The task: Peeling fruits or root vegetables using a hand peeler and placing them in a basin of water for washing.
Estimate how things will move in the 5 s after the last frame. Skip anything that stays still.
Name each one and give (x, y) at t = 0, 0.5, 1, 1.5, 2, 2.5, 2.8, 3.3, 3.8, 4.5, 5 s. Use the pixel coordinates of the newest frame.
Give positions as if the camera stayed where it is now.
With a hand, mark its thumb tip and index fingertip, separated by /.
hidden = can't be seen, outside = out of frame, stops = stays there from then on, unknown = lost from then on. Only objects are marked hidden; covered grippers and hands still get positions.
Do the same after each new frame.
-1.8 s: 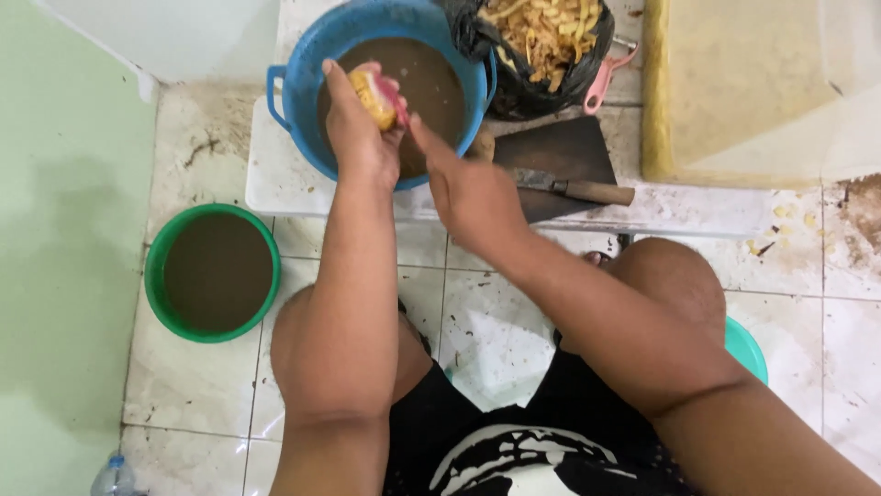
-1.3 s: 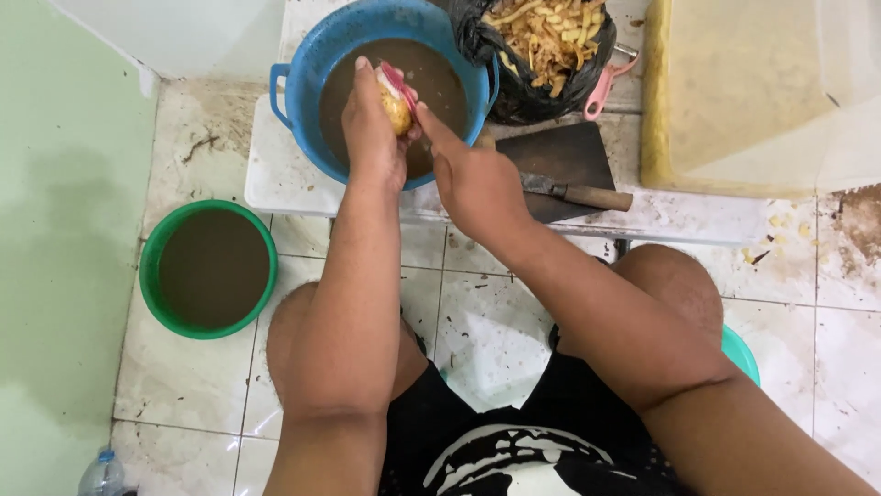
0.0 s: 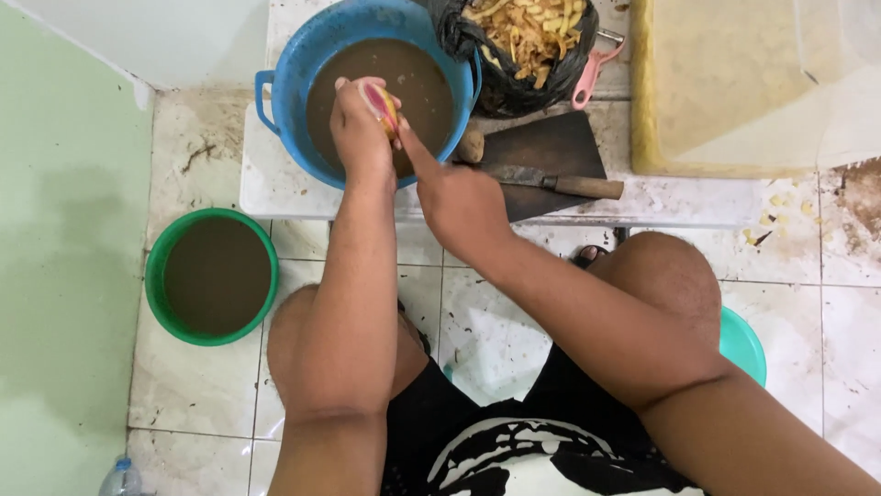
yellow potato: (385, 109) (384, 115) (374, 113) (377, 112) (366, 112) (372, 109) (372, 112) (373, 112) (377, 107) (378, 108) (392, 103)
red toothbrush: (390, 116) (386, 117) (384, 133) (379, 98) (377, 136) (381, 106) (381, 111) (391, 112) (398, 110) (387, 135) (393, 102)
left hand: (339, 86)/(385, 88) (342, 94)/(386, 94) (338, 90)/(380, 91) (338, 88)/(381, 85) (333, 93)/(368, 85) (337, 91)/(374, 84) (336, 89)/(375, 83) (338, 86)/(377, 88) (333, 81)/(378, 82) (338, 71)/(387, 82) (349, 68)/(394, 79)

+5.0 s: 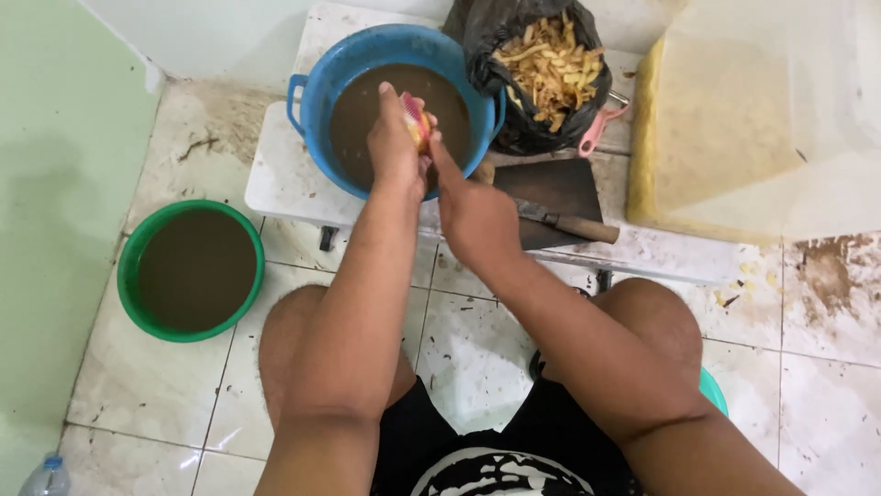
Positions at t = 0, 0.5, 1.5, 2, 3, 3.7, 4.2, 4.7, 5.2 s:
yellow potato: (416, 124) (419, 130) (414, 126) (393, 124) (382, 116) (383, 123) (379, 113) (391, 118) (407, 135)
red toothbrush: (421, 123) (428, 130) (425, 123) (418, 134) (409, 133) (406, 141) (403, 141) (411, 134) (411, 134)
left hand: (382, 85)/(421, 103) (389, 87)/(424, 105) (381, 83)/(416, 100) (362, 87)/(397, 101) (347, 85)/(379, 91) (355, 88)/(386, 98) (355, 82)/(386, 92) (364, 81)/(392, 93) (377, 97)/(406, 109)

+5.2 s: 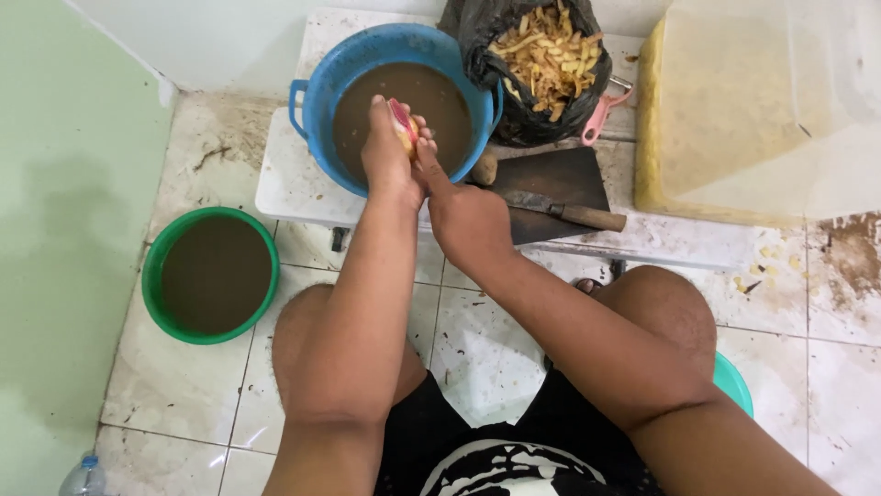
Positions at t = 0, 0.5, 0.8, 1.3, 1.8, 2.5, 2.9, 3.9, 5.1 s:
yellow potato: (405, 131) (382, 118) (378, 112) (358, 113) (356, 117) (386, 126) (372, 122) (386, 116) (401, 120)
red toothbrush: (409, 130) (401, 139) (402, 139) (406, 151) (434, 147) (396, 129) (394, 145) (416, 135) (403, 123)
left hand: (374, 94)/(403, 105) (359, 91)/(388, 99) (358, 85)/(389, 93) (321, 80)/(357, 89) (332, 86)/(352, 96) (356, 85)/(380, 100) (352, 87)/(376, 104) (396, 81)/(399, 107) (360, 95)/(399, 99)
right hand: (439, 197)/(420, 142) (435, 203)/(413, 150) (437, 201)/(419, 151) (444, 193)/(427, 157) (452, 172)/(444, 161) (426, 191)/(409, 144) (425, 203)/(408, 156) (430, 193)/(422, 146) (427, 188)/(414, 143)

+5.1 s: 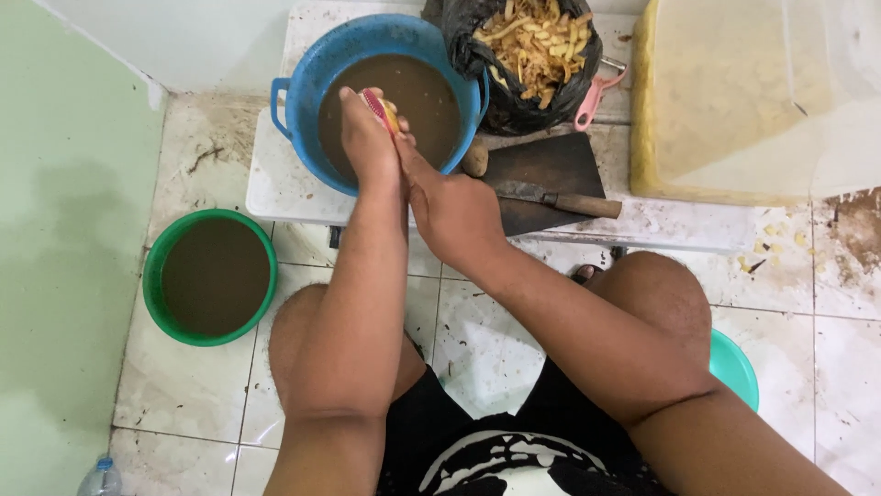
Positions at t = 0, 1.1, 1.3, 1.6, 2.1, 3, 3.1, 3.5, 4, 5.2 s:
yellow potato: (385, 116) (372, 119) (375, 116) (378, 117) (384, 115) (365, 113) (373, 111) (374, 108) (369, 107) (365, 104)
left hand: (341, 92)/(382, 94) (342, 97)/(379, 96) (342, 97)/(379, 92) (344, 95)/(379, 91) (356, 95)/(388, 92) (337, 92)/(372, 85) (342, 88)/(378, 82) (344, 85)/(383, 84) (334, 82)/(372, 78) (330, 85)/(370, 77)

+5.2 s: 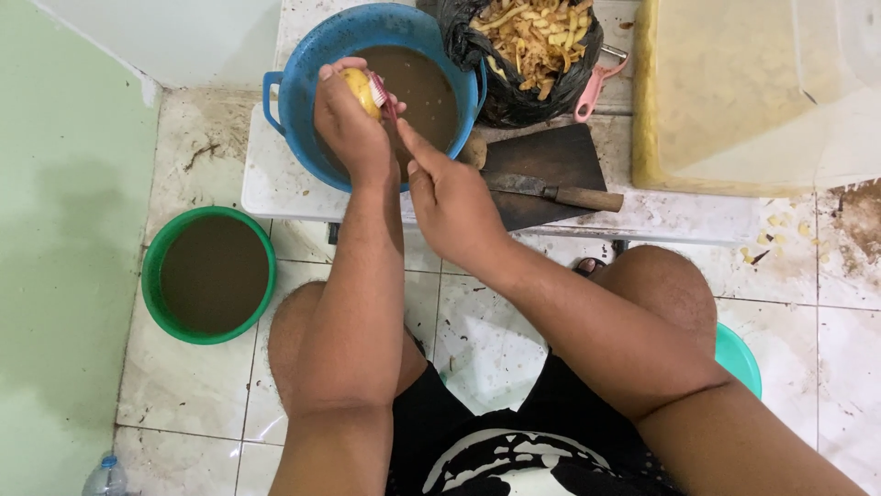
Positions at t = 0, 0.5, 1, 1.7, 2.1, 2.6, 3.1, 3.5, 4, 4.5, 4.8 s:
yellow potato: (361, 94) (371, 96) (373, 101) (365, 103) (378, 109) (376, 108) (334, 98) (327, 105) (346, 119) (364, 104) (374, 101)
red toothbrush: (388, 105) (393, 102) (395, 105) (387, 111) (394, 106) (395, 113) (395, 116) (409, 150) (358, 114) (365, 110) (371, 109)
left hand: (324, 74)/(365, 66) (336, 78)/(376, 69) (333, 83)/(379, 72) (335, 87)/(380, 78) (342, 87)/(387, 82) (351, 88)/(393, 81) (297, 79)/(339, 72) (292, 82)/(324, 67) (301, 86)/(335, 84) (319, 85)/(343, 73) (330, 90)/(356, 74)
right hand: (414, 171)/(401, 122) (412, 168)/(403, 118) (414, 174)/(404, 121) (412, 180)/(401, 125) (413, 178)/(405, 127) (414, 180)/(406, 126) (436, 165)/(414, 127) (437, 155)/(424, 176) (401, 164)/(377, 119) (411, 179)/(384, 126) (410, 169)/(389, 120)

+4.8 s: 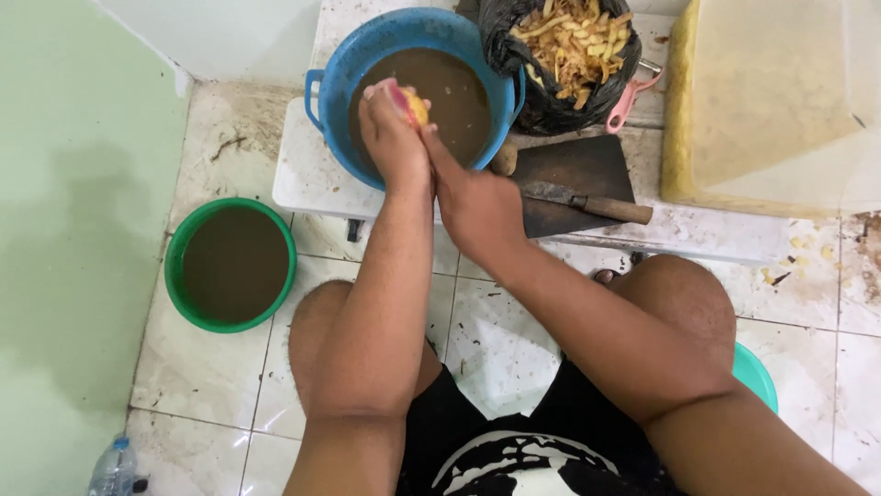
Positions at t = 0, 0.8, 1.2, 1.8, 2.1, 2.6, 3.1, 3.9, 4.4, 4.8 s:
yellow potato: (412, 107) (407, 114) (401, 107) (400, 104) (390, 103) (399, 115) (383, 110) (401, 103) (406, 112) (390, 104)
red toothbrush: (409, 114) (417, 123) (423, 120) (426, 112) (420, 121) (426, 121) (415, 127) (413, 131) (423, 95) (421, 118)
left hand: (370, 94)/(395, 81) (367, 101)/(394, 89) (369, 94)/(396, 83) (363, 90)/(394, 78) (357, 89)/(387, 78) (356, 96)/(380, 93) (346, 98)/(388, 90) (369, 83)/(387, 90) (368, 89)/(403, 94) (351, 90)/(390, 84)
right hand: (442, 175)/(426, 126) (442, 178)/(431, 133) (451, 176)/(439, 129) (450, 176)/(441, 128) (448, 183)/(436, 134) (450, 174)/(438, 129) (443, 186)/(429, 136) (450, 187)/(429, 145) (448, 159)/(437, 110) (451, 183)/(436, 133)

